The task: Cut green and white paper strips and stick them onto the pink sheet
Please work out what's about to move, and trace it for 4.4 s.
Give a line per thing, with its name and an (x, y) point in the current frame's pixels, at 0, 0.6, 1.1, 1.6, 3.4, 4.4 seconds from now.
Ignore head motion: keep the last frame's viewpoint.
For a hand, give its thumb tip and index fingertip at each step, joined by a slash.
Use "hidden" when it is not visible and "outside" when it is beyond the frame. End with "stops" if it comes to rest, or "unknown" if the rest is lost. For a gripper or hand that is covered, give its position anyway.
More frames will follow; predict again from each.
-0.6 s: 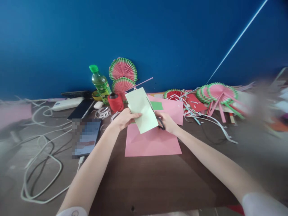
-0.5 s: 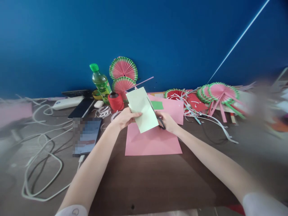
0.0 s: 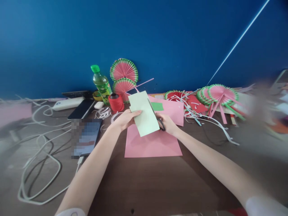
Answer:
pale green paper sheet: (144, 113) (146, 116) (148, 121) (149, 122) (141, 109) (130, 97)
left hand: (143, 112)/(143, 109) (145, 114)/(145, 111) (148, 118)/(148, 114) (148, 119)/(150, 116) (144, 110)/(145, 109) (130, 102)/(129, 98)
right hand: (155, 121)/(158, 123) (155, 120)/(156, 123) (153, 119)/(159, 122) (152, 118)/(160, 122) (152, 119)/(154, 120) (147, 124)/(152, 125)

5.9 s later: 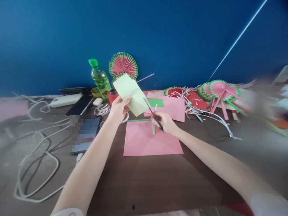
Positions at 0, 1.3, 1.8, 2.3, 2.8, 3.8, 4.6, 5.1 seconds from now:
pale green paper sheet: (131, 94) (132, 95) (131, 95) (135, 98) (137, 99) (136, 99) (135, 101) (138, 102)
black-handled scissors: (154, 115) (154, 117) (153, 117) (154, 115) (154, 115) (154, 116) (152, 120) (152, 121)
left hand: (131, 98)/(130, 94) (132, 100)/(131, 95) (131, 100)/(131, 95) (136, 102)/(134, 98) (138, 103)/(136, 99) (136, 102)/(135, 99) (135, 105)/(134, 99) (136, 105)/(136, 100)
right hand: (151, 120)/(154, 122) (150, 123)/(152, 123) (150, 122)/(152, 122) (150, 121)/(152, 122) (149, 120)/(154, 121) (150, 120)/(153, 122) (151, 128)/(153, 127) (151, 129)/(153, 129)

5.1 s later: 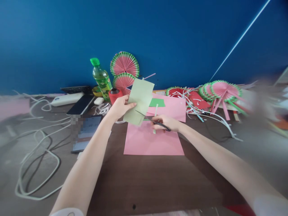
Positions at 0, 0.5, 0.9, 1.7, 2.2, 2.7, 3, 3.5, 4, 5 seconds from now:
pale green paper sheet: (139, 101) (139, 102) (130, 98) (135, 102) (132, 104) stops
black-handled scissors: (153, 120) (153, 121) (161, 115) (178, 108) (179, 112) stops
white tape roll: (120, 118) (120, 118) (120, 118) (120, 118) (121, 118) (121, 103) (126, 99) (151, 109) (148, 112) (147, 111)
left hand: (137, 104)/(137, 99) (138, 105)/(138, 100) (127, 101)/(127, 98) (133, 110)/(135, 100) (128, 117)/(124, 119) (118, 100)/(117, 102) (128, 95)/(126, 96) (154, 115)/(153, 107) (153, 118)/(155, 111) (150, 114)/(149, 108)
right hand: (152, 128)/(154, 128) (154, 129)/(155, 129) (156, 121)/(157, 118) (177, 113)/(178, 104) (179, 110)/(176, 102) (171, 104)/(167, 102) (163, 106)/(158, 103) (153, 115)/(150, 101) (155, 115)/(148, 109) (166, 105)/(161, 104)

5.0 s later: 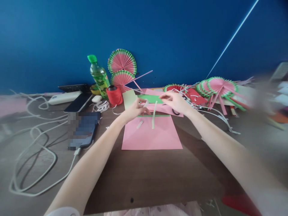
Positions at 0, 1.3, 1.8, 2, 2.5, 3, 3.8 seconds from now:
black-handled scissors: (175, 106) (175, 106) (174, 104) (174, 103) (170, 104) (167, 99) (165, 111)
white tape roll: (143, 105) (142, 103) (139, 103) (138, 102) (138, 102) (137, 103) (139, 109)
left hand: (147, 109)/(146, 104) (148, 106)/(145, 104) (142, 105)/(143, 100) (140, 105)/(142, 100) (141, 107)/(142, 101) (141, 106)/(141, 103) (140, 113)/(146, 108)
right hand: (163, 100)/(159, 99) (168, 105)/(165, 96) (176, 111)/(176, 102) (177, 110)/(177, 101) (177, 106)/(170, 102) (169, 103)/(163, 99) (168, 115)/(162, 114)

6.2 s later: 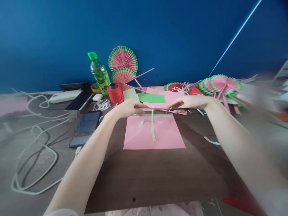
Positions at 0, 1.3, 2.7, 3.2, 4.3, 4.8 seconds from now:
black-handled scissors: (168, 110) (175, 100) stops
white tape roll: (142, 109) (148, 102) (145, 101) (145, 101) (145, 101) (147, 104)
left hand: (143, 112)/(147, 108) (153, 105)/(148, 96) (148, 102)/(148, 100) (148, 103)/(146, 97) (148, 106)/(153, 97) (147, 103)/(154, 99)
right hand: (173, 111)/(167, 112) (154, 101)/(152, 98) (152, 107)/(152, 110) (154, 105)/(151, 107) (156, 100)/(155, 102) (156, 99)/(157, 101)

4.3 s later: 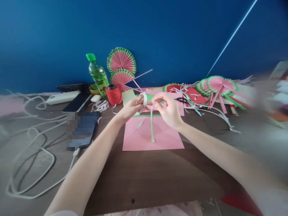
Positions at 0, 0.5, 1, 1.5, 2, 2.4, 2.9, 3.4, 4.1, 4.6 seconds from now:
long pale green paper strip: (152, 125) (152, 125) (152, 125) (152, 125) (152, 125) (152, 125) (153, 123) (156, 122) (159, 120) (160, 120)
short pale green paper strip: (140, 124) (140, 124) (140, 124) (140, 124) (140, 124) (133, 129) hidden hidden hidden hidden
white tape roll: (144, 102) (146, 105) (144, 103) (124, 111) (119, 112) stops
pink sheet with green edge: (152, 132) (152, 132) (152, 132) (152, 132) (156, 135) (156, 135) (158, 136) (159, 137) stops
left hand: (146, 107)/(151, 98) (146, 104)/(153, 100) (142, 101)/(150, 96) (125, 114)/(129, 109) (142, 124)/(140, 123) (132, 126)/(128, 118) (138, 141)/(142, 129) stops
right hand: (155, 101)/(153, 103) (154, 100)/(155, 102) (157, 97)/(159, 99) (155, 113)/(158, 111) (151, 129)/(150, 123) (153, 130)/(153, 125) (151, 127)/(155, 124) (156, 126)/(156, 119) (161, 123)/(163, 119) (157, 126)/(162, 121)

